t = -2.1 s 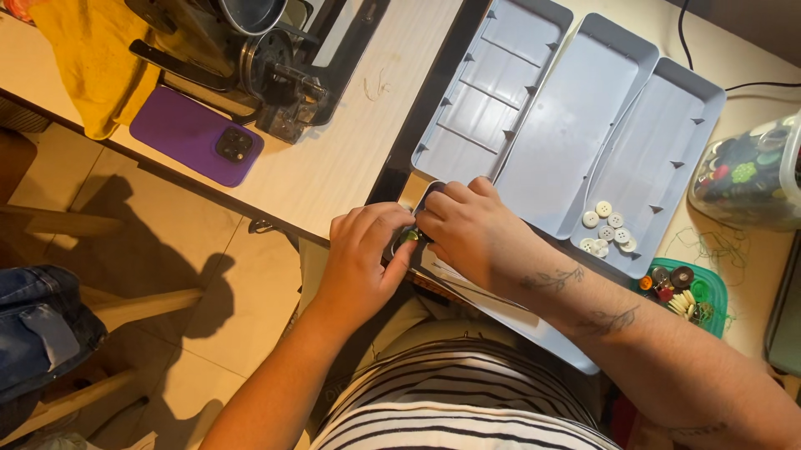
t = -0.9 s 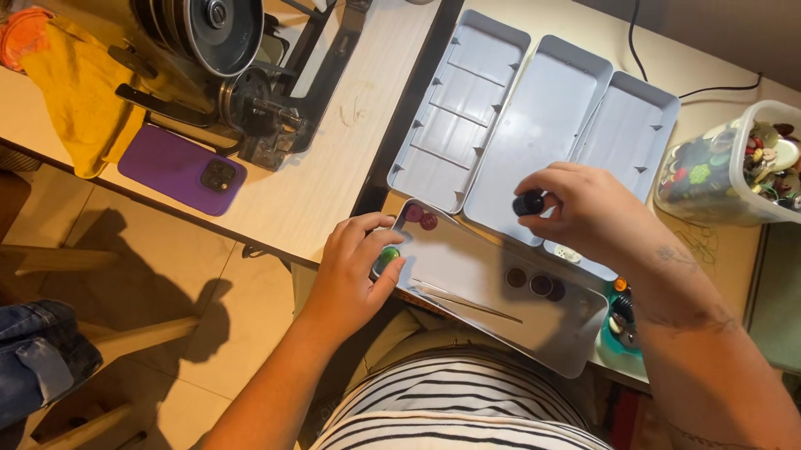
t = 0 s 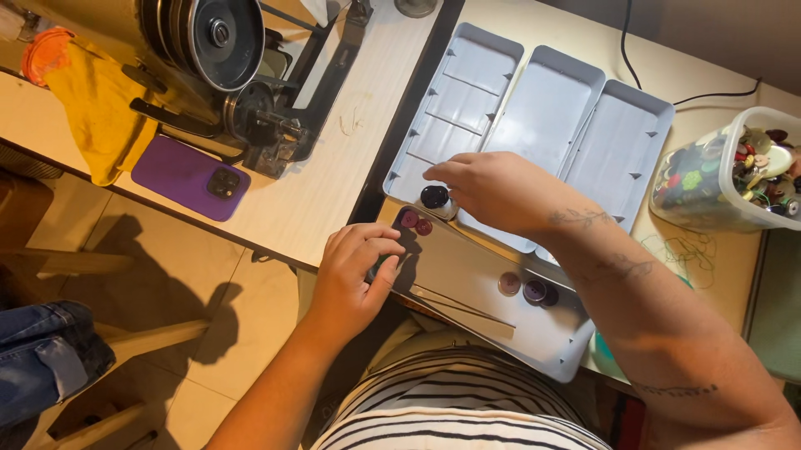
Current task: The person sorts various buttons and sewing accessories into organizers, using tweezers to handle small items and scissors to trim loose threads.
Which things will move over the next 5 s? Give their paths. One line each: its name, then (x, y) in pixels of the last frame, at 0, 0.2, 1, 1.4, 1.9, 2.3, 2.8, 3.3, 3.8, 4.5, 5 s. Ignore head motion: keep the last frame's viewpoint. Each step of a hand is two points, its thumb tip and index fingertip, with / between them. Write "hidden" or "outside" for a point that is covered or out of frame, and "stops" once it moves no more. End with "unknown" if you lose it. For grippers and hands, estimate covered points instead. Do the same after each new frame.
metal tweezers: (461, 307) (461, 307) (461, 307) (461, 307) (483, 307) (585, 365) (728, 362) (735, 357) (718, 354) stops
bunch of dark green buttons: hidden hidden hidden (675, 321) (675, 321) (675, 321) (675, 321) (687, 329) (702, 337) (689, 316) (614, 307)
left hand: (396, 257)/(403, 256) (408, 263)/(416, 260) (529, 321)/(541, 307) (536, 347)/(560, 323) (484, 301)/(503, 294) (512, 322)/(529, 314) (620, 322)/(642, 313) (642, 326)/(679, 332) (698, 328)/(693, 324) (689, 302)/(695, 298) (546, 272)/(563, 268)
right hand: (456, 196)/(434, 179) (510, 206)/(488, 200) (574, 335)/(577, 327) (556, 360)/(549, 322) (488, 306)/(488, 305) (589, 362)/(587, 364) (719, 405)/(726, 393) (727, 399)/(733, 382) (715, 387)/(734, 378) (704, 325)/(688, 294) (633, 317)/(612, 283)

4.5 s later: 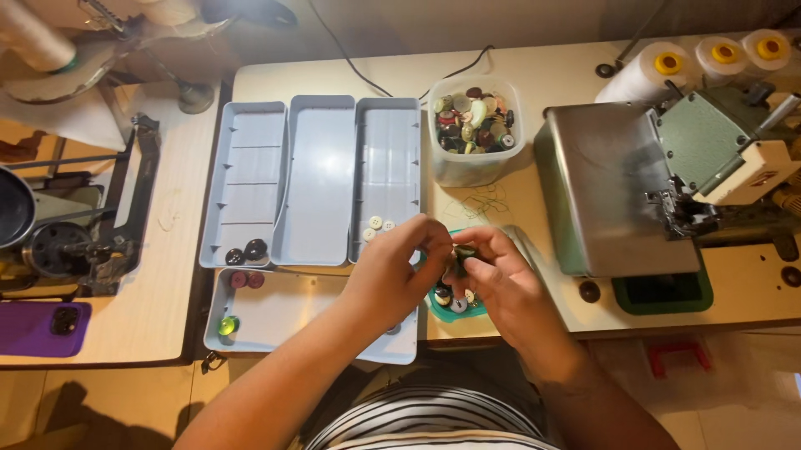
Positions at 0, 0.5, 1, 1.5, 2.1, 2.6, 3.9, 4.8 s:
bunch of dark green buttons: (461, 260) (411, 279) (489, 259) (657, 260) (574, 282) (466, 281) (309, 316) (322, 309)
left hand: (445, 250)/(445, 245) (324, 278)/(334, 269) (423, 308)/(415, 296) (428, 245)/(431, 255) (454, 217)/(478, 185) (417, 286)/(430, 239) (294, 322)/(294, 317) (305, 309)/(303, 289)
right hand: (469, 263)/(456, 243) (416, 282)/(400, 261) (499, 270)/(481, 244) (668, 272)/(653, 237) (585, 294)/(568, 264) (476, 296)/(460, 272) (313, 331)/(295, 308) (329, 314)/(313, 300)

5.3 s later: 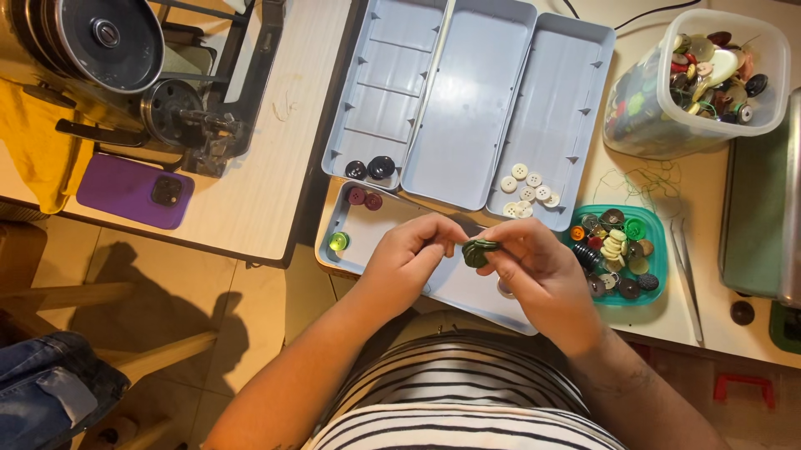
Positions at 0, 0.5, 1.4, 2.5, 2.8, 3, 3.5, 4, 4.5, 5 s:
metal tweezers: (687, 279) (687, 279) (687, 279) (692, 282) (639, 302) (540, 288) (475, 230) (465, 241) (462, 251) (484, 239)
bunch of dark green buttons: (477, 252) (478, 258) (469, 253) (465, 242) (469, 237) (468, 242) (459, 231) (454, 233) hidden hidden
left hand: (440, 243)/(466, 239) (459, 260)/(463, 256) (451, 254)/(450, 254) (458, 235)/(455, 241) (459, 232)/(456, 240) (459, 236)/(453, 244) (454, 233)/(447, 238) (456, 243)/(473, 214) (452, 246)/(468, 248) (436, 233)/(456, 239)
right hand: (491, 259)/(487, 242) (463, 278)/(468, 247) (476, 275)/(472, 244) (689, 306)/(691, 270) (637, 327)/(633, 275) (552, 305)/(535, 266) (509, 275)/(490, 219) (486, 259)/(480, 245) (476, 261)/(465, 270) (486, 250)/(487, 238)

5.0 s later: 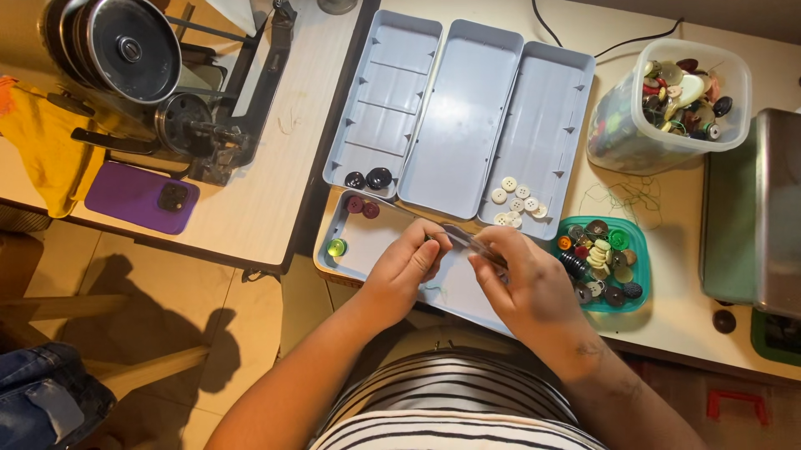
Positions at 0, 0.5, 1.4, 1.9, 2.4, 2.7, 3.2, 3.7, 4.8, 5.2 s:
metal tweezers: (476, 245) (440, 257) (420, 242) (344, 252) (354, 251) (361, 252) (355, 285) (407, 263) (339, 250) (363, 246)
bunch of dark green buttons: hidden hidden (372, 290) (349, 306) (345, 304) (342, 308) (367, 269) (385, 266) (351, 264) (359, 264)
left hand: (430, 239)/(450, 245) (426, 234)/(450, 237) (367, 266)/(397, 261) (349, 290)/(360, 289) (346, 290)/(356, 289) (339, 292)/(350, 290) (345, 261)/(375, 247) (360, 256)/(388, 228) (290, 289)/(305, 292) (277, 288)/(288, 295)
right hand: (478, 256)/(479, 244) (435, 264)/(435, 237) (418, 247)/(415, 237) (366, 259)/(365, 249) (378, 262)/(362, 252) (377, 272)/(365, 259) (361, 293)/(377, 277) (402, 271)/(423, 273) (365, 269)/(382, 261) (379, 251)/(372, 246)

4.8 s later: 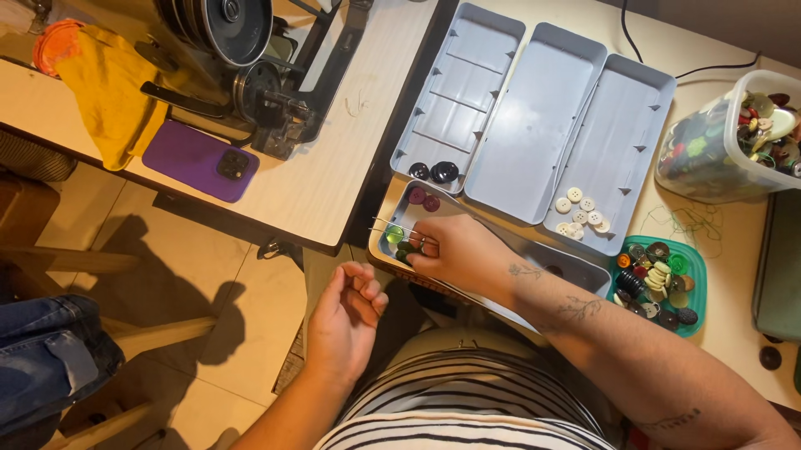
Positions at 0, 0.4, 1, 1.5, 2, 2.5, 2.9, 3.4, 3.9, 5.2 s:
metal tweezers: (405, 235) (427, 235) (410, 219) (465, 266) (591, 270) outside outside outside (763, 272) outside
bunch of cream buttons: (657, 278) (657, 278) (657, 278) (657, 278) (657, 278) (657, 278) (657, 278) (657, 278) (657, 278) (623, 244)
piece of green thread: hidden hidden hidden hidden hidden (767, 234) (749, 230) stops
left hand: (339, 268)/(355, 273) (327, 265)/(340, 274) (357, 270)/(375, 286) (379, 249)/(409, 231) (522, 262)/(557, 260) (660, 250)/(683, 254) (624, 256)/(648, 250) (689, 259)/(679, 264) (710, 268)/(713, 262) (662, 261)/(657, 249)
right hand: (416, 258)/(435, 252) (433, 242)/(423, 236) (427, 231)/(420, 231) (445, 284)/(437, 282) (555, 283)/(560, 289) outside outside outside (726, 274)/(729, 266) outside

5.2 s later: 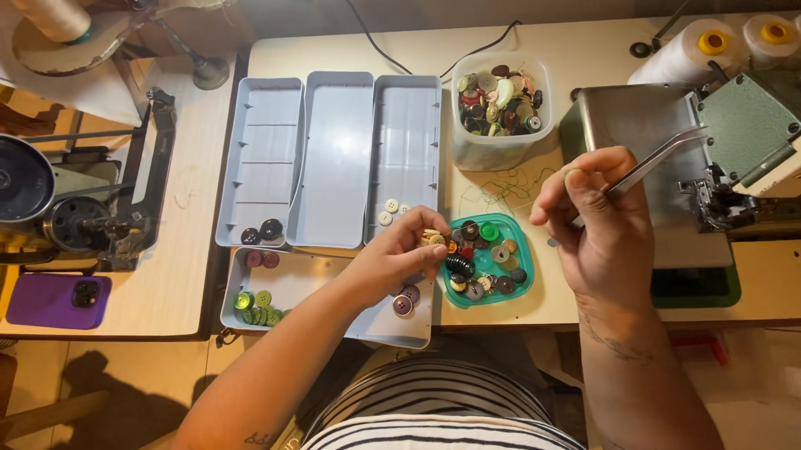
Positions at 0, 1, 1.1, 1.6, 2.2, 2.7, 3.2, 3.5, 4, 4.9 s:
metal tweezers: (641, 170) (409, 293) (390, 295) (403, 326) (471, 254) (450, 222) (405, 260) (411, 268) (402, 275) (403, 288)
bunch of cream buttons: (433, 239) (380, 257) (380, 258) (373, 265) (390, 271) (402, 282) (389, 269) (385, 271) (389, 275) (397, 281)
left hand: (443, 249)/(446, 237) (354, 254)/(377, 223) (356, 263)/(373, 225) (357, 261)/(370, 235) (373, 271)/(387, 245) (398, 293)/(404, 268) (373, 271)/(388, 247) (367, 269)/(383, 245) (373, 279)/(382, 251) (382, 270)/(391, 261)
right hand: (574, 176)/(577, 177) (381, 291)/(379, 275) (365, 299)/(362, 285) (391, 331)/(384, 331) (440, 278)/(445, 286) (421, 259)/(424, 263) (426, 269)/(411, 252) (426, 276)/(418, 264) (414, 272)/(401, 269) (400, 290)/(396, 279)

